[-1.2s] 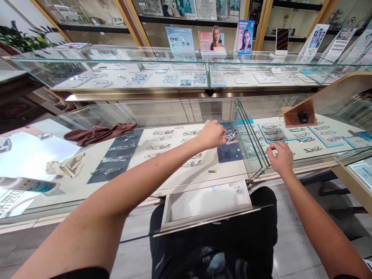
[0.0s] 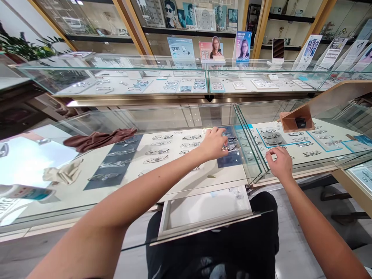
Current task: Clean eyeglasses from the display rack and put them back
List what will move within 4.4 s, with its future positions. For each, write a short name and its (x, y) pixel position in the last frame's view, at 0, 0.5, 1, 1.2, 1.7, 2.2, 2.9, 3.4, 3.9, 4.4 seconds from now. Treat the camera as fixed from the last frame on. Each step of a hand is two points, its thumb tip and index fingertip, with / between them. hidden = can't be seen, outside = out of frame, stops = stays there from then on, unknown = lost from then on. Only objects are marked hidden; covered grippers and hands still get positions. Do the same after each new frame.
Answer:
dark thin-framed eyeglasses: (231, 144) (223, 143) stops
left hand: (225, 150)/(224, 148) (211, 168)/(204, 169) (206, 195)/(199, 198) (209, 201)/(205, 204) (209, 205)/(206, 212) (209, 207)/(207, 213) (205, 203)/(201, 209) (200, 210)/(200, 214) (197, 218)/(203, 218) (174, 214)/(168, 211)
right hand: (268, 152)/(268, 157) (270, 150)/(270, 155) (263, 154)/(262, 156) (225, 195)/(224, 195) (205, 212)/(209, 214) (202, 215)/(212, 208) (203, 203)/(206, 205) (197, 216)/(205, 210) (191, 229)/(206, 214) (207, 205)/(216, 199)

